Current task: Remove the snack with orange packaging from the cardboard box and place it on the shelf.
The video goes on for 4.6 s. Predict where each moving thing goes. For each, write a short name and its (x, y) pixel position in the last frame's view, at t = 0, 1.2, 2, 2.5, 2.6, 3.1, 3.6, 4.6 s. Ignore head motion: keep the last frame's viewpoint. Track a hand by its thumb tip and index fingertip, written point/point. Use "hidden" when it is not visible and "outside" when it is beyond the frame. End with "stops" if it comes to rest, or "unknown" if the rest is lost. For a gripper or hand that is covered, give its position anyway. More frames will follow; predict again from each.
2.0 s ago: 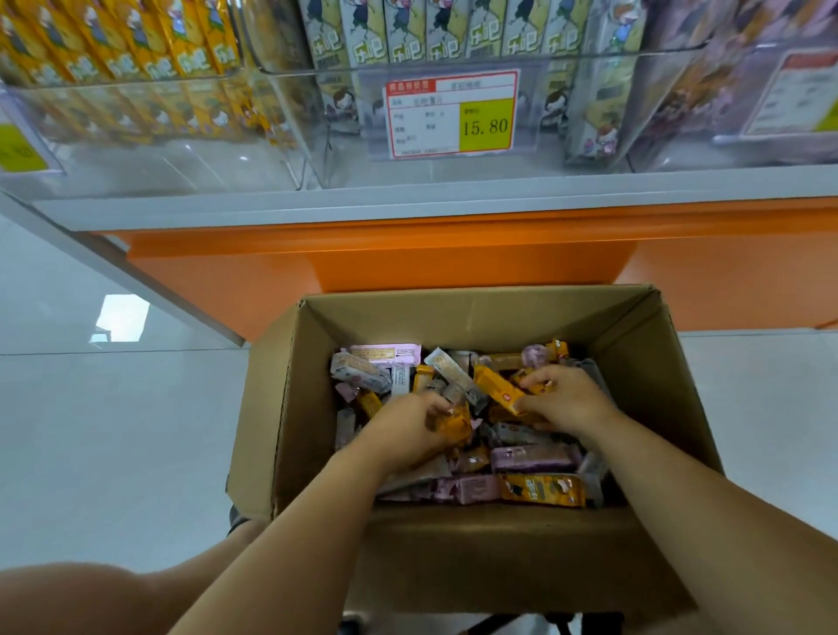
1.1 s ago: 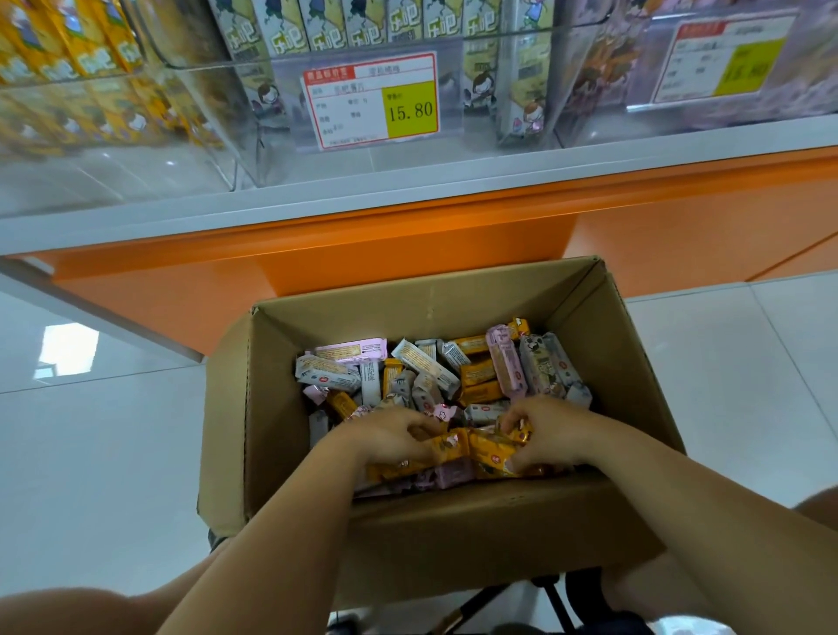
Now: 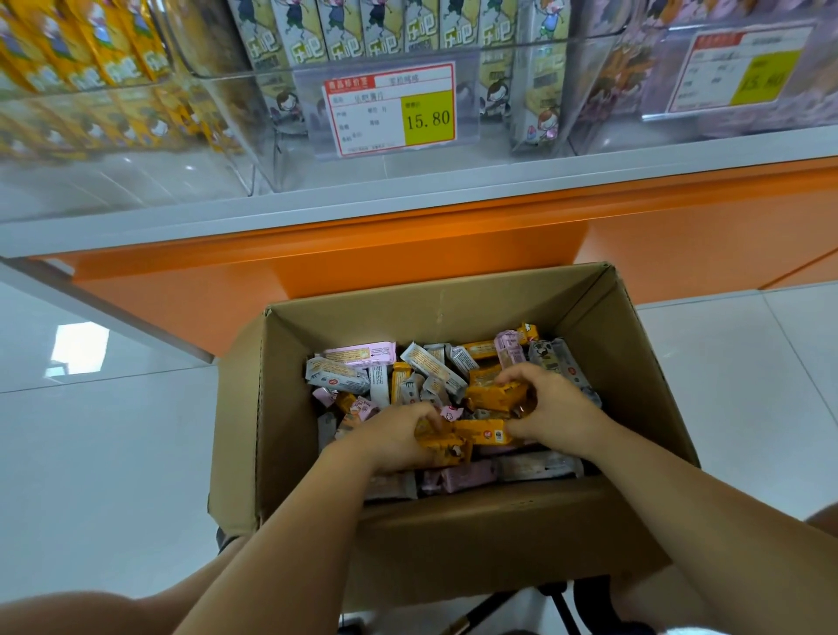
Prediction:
bunch of orange snack packets: (475, 428) hidden outside outside outside outside outside outside

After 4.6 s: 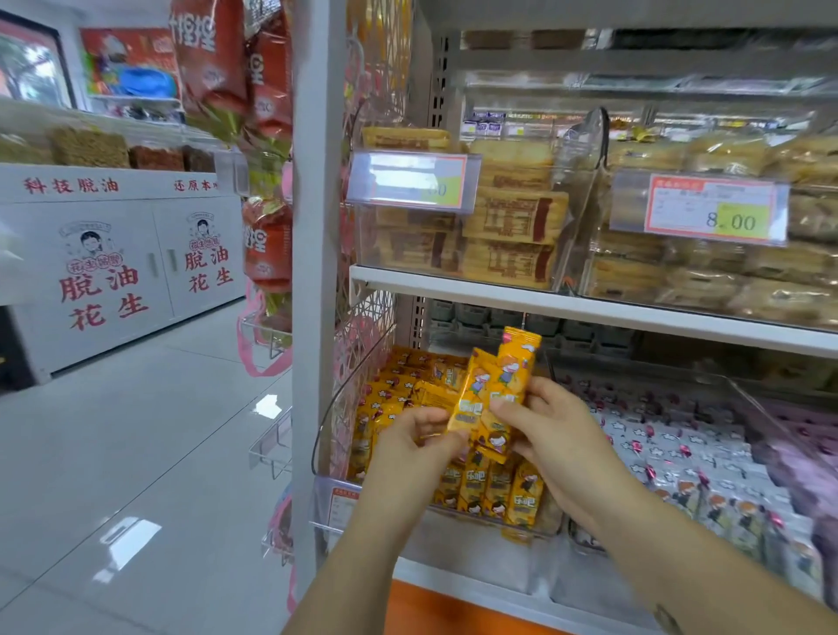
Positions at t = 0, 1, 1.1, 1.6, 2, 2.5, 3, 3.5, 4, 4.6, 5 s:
bunch of orange snack packets: (492, 391) (477, 425) (471, 408) (457, 392) (453, 374) (446, 381) (444, 432) (455, 412) (401, 387) (426, 456) hidden
left hand: (463, 428)/(451, 410) (467, 457)/(468, 433) (451, 439)/(455, 423) (444, 400)/(427, 364) (424, 384)/(425, 355) (412, 374)/(401, 371) (427, 459)/(420, 427) (420, 459)/(416, 425) (407, 363)/(394, 335) (405, 451)/(396, 419) (481, 460)/(490, 427)
right hand: (485, 401)/(487, 378) (492, 424)/(500, 416) (490, 396)/(498, 378) (458, 378)/(477, 367) (484, 368)/(487, 342) (438, 391)/(444, 383) (443, 437)/(452, 391) (477, 389)/(485, 358) (403, 413)/(415, 398) (442, 456)/(429, 422) (530, 521)/(514, 498)

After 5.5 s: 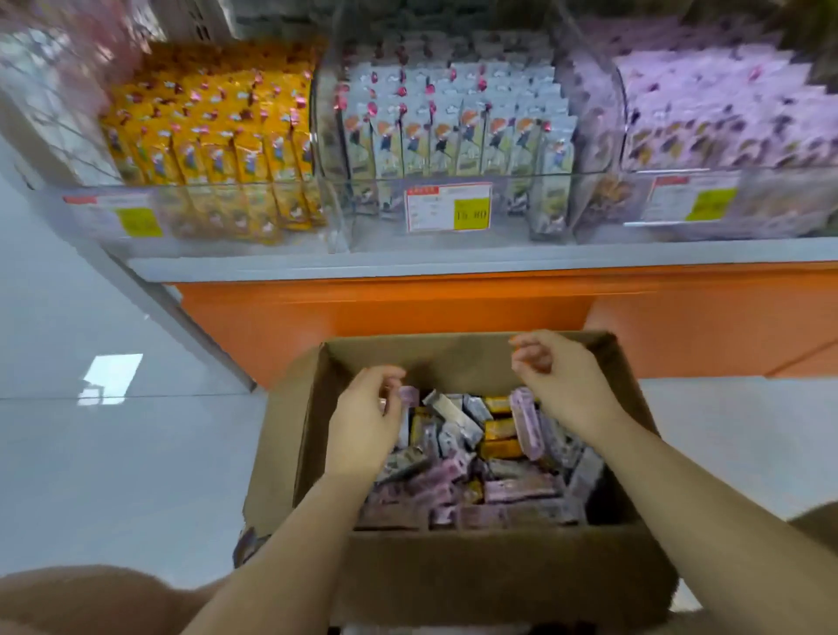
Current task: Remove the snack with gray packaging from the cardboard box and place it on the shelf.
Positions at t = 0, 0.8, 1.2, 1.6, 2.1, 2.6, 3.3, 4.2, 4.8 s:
bunch of gray snack packets: hidden (525, 425) (500, 426) (489, 420) (476, 418) (473, 419) (446, 420) (467, 388) (536, 212)
left hand: (394, 382)/(403, 370) (410, 483)/(399, 442) (421, 489)/(409, 427) (404, 470)/(402, 420) (420, 419)/(412, 395) (440, 425)/(424, 417) (442, 437)/(430, 423) (462, 404)/(458, 391) (514, 251)/(500, 222)
right hand: (516, 361)/(506, 348) (522, 450)/(534, 415) (492, 454)/(509, 405) (509, 461)/(520, 402) (500, 441)/(503, 401) (483, 429)/(494, 402) (446, 429)/(461, 386) (463, 410)/(477, 351) (522, 249)/(580, 94)

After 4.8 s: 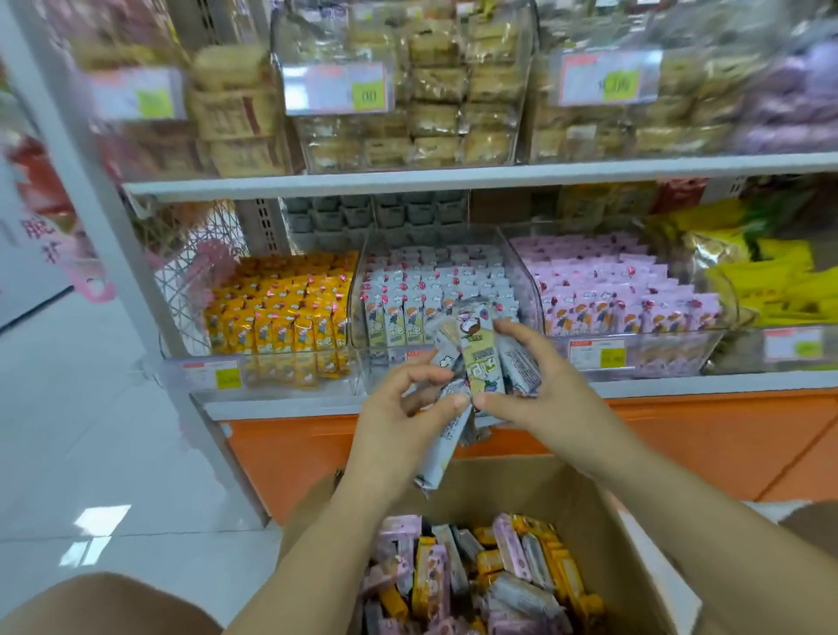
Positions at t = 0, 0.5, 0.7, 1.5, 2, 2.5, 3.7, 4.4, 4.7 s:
bunch of gray snack packets: (474, 373) (441, 259) (429, 246) (432, 258) (431, 258) (434, 278) (455, 279) (444, 267) (435, 240)
left hand: (464, 394)/(456, 378) (433, 265)/(428, 254) (423, 240)/(417, 236) (406, 228)/(407, 220) (400, 235)/(403, 213) (427, 252)/(432, 234) (458, 311)/(461, 272) (446, 279)/(453, 249) (416, 229)/(414, 221)
right hand: (469, 393)/(488, 318) (435, 273)/(454, 216) (421, 255)/(437, 214) (473, 228)/(469, 201) (450, 247)/(449, 223) (435, 257)/(434, 255) (472, 297)/(470, 282) (461, 268)/(460, 251) (477, 225)/(469, 220)

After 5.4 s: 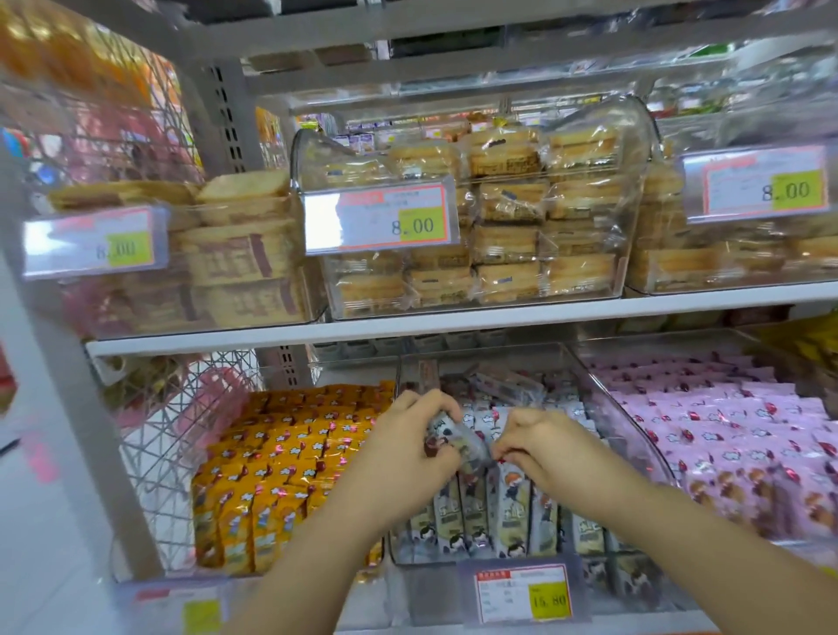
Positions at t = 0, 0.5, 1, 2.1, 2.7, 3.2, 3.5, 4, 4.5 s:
bunch of gray snack packets: (474, 452) (492, 462) (504, 476) (509, 496) (521, 496) (491, 388) (489, 382) (494, 382) (449, 412)
left hand: (457, 441)/(470, 419) (472, 433)/(454, 424) (479, 490)/(469, 449) (497, 507)/(498, 445) (509, 510)/(501, 460) (487, 412)/(471, 378) (477, 414)/(454, 389) (440, 389)/(442, 384) (408, 401)/(390, 376)
right hand: (500, 441)/(480, 443) (509, 442)/(498, 438) (529, 449)/(517, 446) (538, 479)/(529, 474) (527, 496)/(520, 468) (508, 414)/(509, 383) (519, 413)/(506, 385) (523, 382)/(535, 366) (504, 421)/(533, 425)

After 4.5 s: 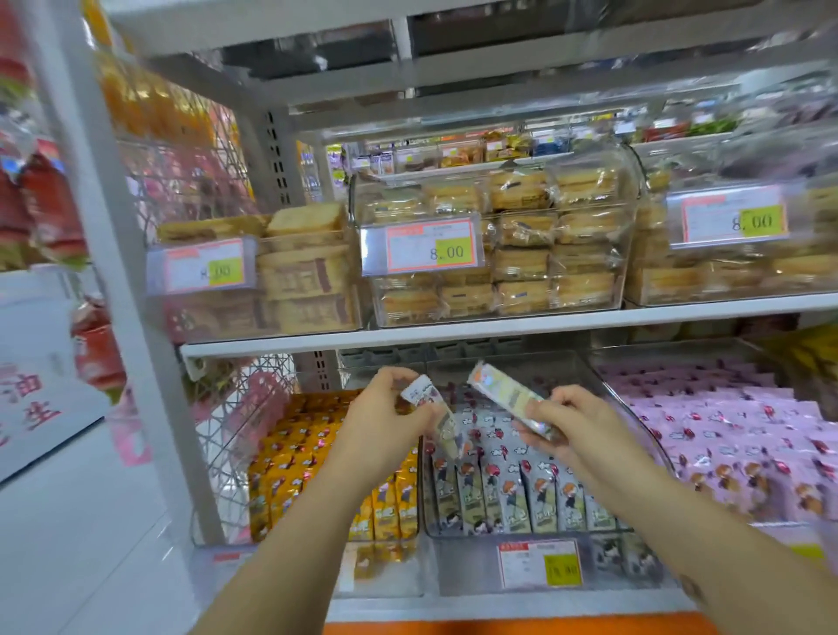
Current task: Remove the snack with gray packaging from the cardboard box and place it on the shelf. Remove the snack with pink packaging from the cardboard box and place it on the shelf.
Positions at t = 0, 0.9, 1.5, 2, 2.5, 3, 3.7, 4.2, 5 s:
bunch of gray snack packets: (474, 406) (479, 431) (476, 482) hidden hidden hidden hidden hidden hidden
left hand: (440, 396)/(424, 376) (468, 447)/(453, 410) (476, 496)/(458, 439) (536, 614)/(537, 594) outside outside outside outside outside
right hand: (522, 414)/(547, 417) (476, 427)/(492, 396) (471, 487)/(464, 434) (563, 614)/(542, 589) outside outside outside outside outside

